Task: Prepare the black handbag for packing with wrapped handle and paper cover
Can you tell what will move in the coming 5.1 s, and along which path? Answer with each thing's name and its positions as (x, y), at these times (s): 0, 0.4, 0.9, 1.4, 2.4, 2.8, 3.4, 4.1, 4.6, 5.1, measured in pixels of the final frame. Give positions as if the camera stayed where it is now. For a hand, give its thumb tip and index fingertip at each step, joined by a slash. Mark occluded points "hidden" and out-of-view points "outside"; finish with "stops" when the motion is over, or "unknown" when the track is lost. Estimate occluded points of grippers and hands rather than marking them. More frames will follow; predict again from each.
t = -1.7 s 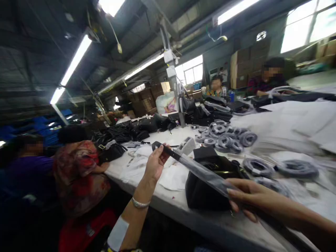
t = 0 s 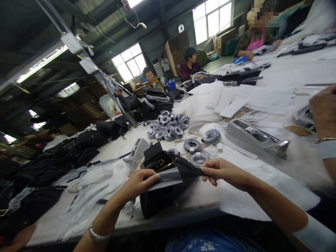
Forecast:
black handbag: (164, 188) (164, 188) (170, 184) (167, 187) (169, 184) (166, 194) (163, 202) (162, 204) (161, 206) (158, 208)
black strap in clear plastic sleeve: (164, 179) (163, 184) (151, 185) (149, 188) (141, 190) (131, 200) (131, 205) (132, 202) (135, 206) (135, 212)
left hand: (160, 175)/(154, 186) (168, 168)/(171, 175) (167, 176)/(177, 165) (173, 172)/(175, 178) (165, 154)/(162, 164) (168, 164)/(164, 169) (168, 173)/(163, 177) (168, 176)/(163, 180) (169, 177)/(165, 181) (170, 183)/(166, 185)
right hand: (201, 169)/(203, 178) (199, 164)/(203, 173) (197, 171)/(194, 169) (193, 165)/(191, 165) (172, 161)/(167, 157) (172, 171)/(173, 165) (169, 182)/(172, 175) (166, 186)/(168, 180) (169, 186)/(172, 179) (167, 189)/(169, 183)

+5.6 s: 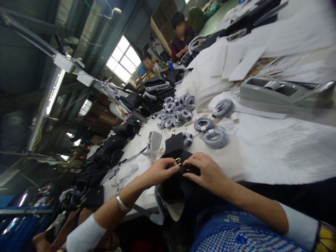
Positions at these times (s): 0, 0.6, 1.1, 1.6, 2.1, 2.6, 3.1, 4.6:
black handbag: (184, 186) (184, 189) (184, 190) (184, 192) (185, 191) (183, 189) (186, 187) (192, 184)
black strap in clear plastic sleeve: (158, 210) (154, 218) (151, 223) (185, 177) (196, 172) (184, 173) (185, 177) (187, 176)
left hand: (182, 166)/(177, 172) (185, 173)/(184, 158) (186, 178)/(188, 166) (192, 180)/(189, 170) (189, 179)/(187, 169) (188, 178)/(187, 169) (191, 173)/(187, 176) (191, 177)/(192, 168)
right hand: (185, 174)/(184, 166) (190, 173)/(188, 167) (191, 171)/(194, 173) (203, 174)/(206, 175) (243, 171)/(241, 169) (195, 174)/(195, 169) (195, 174)/(192, 173) (197, 177)/(195, 174)

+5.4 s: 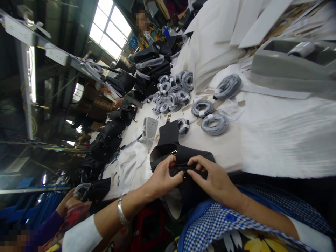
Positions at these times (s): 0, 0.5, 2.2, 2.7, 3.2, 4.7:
black handbag: (183, 179) (182, 179) (138, 198) (138, 198) (180, 155) (170, 177)
black strap in clear plastic sleeve: (180, 169) (180, 168) (116, 170) (82, 162) (162, 152) (178, 161)
left hand: (184, 174)/(185, 163) (186, 171)/(186, 160) (103, 201)/(119, 195) (38, 191)/(63, 175) (158, 136)/(158, 137) (121, 175)/(133, 158)
right hand: (191, 171)/(189, 165) (190, 169)/(189, 165) (116, 151)/(137, 140) (65, 135)/(91, 122) (153, 155)/(163, 156) (151, 175)/(162, 180)

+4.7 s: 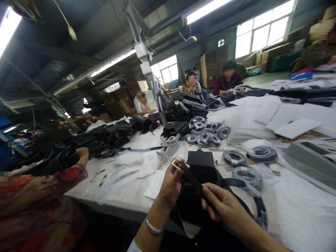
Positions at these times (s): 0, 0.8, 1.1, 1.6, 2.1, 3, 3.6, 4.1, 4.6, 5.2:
black handbag: (202, 203) (202, 210) (207, 214) (214, 223) (213, 212) (216, 218) (216, 219) (213, 213) (217, 215) (215, 218)
black strap in clear plastic sleeve: (239, 185) (238, 182) (240, 182) (218, 192) (221, 157) (225, 165) (224, 165) (223, 162) (217, 166) (213, 171)
left hand: (180, 168)/(183, 160) (189, 170)/(188, 164) (195, 174)/(193, 167) (200, 173)/(202, 166) (209, 171)/(210, 165) (209, 170)/(209, 162) (210, 172)/(206, 156) (209, 170)/(207, 166) (202, 176)/(198, 165) (205, 178)/(199, 167)
right hand: (200, 186)/(201, 200) (197, 168)/(192, 162) (183, 171)/(181, 156) (198, 141)/(185, 147) (269, 89)/(254, 100) (218, 155)/(215, 161) (218, 160)/(216, 161) (241, 133)/(235, 132) (231, 145)/(240, 156) (214, 164)/(237, 168)

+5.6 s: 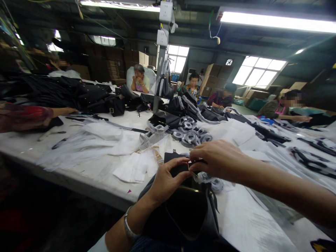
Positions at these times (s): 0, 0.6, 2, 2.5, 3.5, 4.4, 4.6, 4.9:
black handbag: (185, 211) (186, 210) (179, 212) (181, 211) (182, 213) (179, 212) (178, 206) (176, 202)
black strap in clear plastic sleeve: (204, 176) (199, 171) (195, 177) (199, 183) (199, 184) (212, 187) (214, 184) (203, 155)
left hand: (192, 173)/(190, 161) (180, 177)/(179, 165) (170, 179)/(167, 168) (173, 180)/(169, 171) (170, 182)/(166, 171) (161, 175)/(159, 166) (144, 179)/(142, 171) (121, 189)/(120, 184)
right hand: (192, 166)/(195, 163) (190, 170)/(184, 164) (180, 161)/(186, 166) (172, 169)/(179, 174) (174, 172)/(174, 174) (178, 171)/(173, 166) (185, 166)/(178, 165) (189, 152)/(185, 149)

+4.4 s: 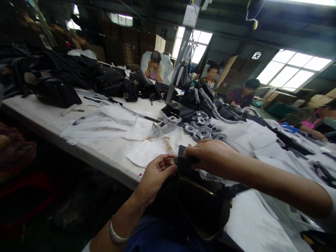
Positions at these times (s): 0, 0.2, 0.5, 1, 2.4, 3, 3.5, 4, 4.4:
black handbag: (193, 204) (191, 198) (188, 194) (196, 197) (235, 191) (227, 190) (217, 184) (208, 175) (208, 174)
black strap in clear plastic sleeve: (231, 188) (233, 185) (223, 153) (231, 152) (243, 142) (236, 141) (230, 144) (241, 152) (241, 152)
left hand: (179, 166)/(175, 157) (160, 166)/(157, 159) (135, 172)/(133, 167) (204, 148)/(203, 150) (245, 153)/(235, 145) (214, 172)/(223, 173) (194, 172)/(191, 169) (194, 184)/(192, 180) (197, 179)/(196, 176)
right hand: (195, 165)/(190, 160) (203, 162)/(196, 159) (209, 149)/(205, 145) (225, 151)/(222, 131) (235, 175)/(216, 168) (223, 176)/(224, 155) (218, 177)/(214, 172) (204, 188)/(202, 179) (204, 177)/(204, 172)

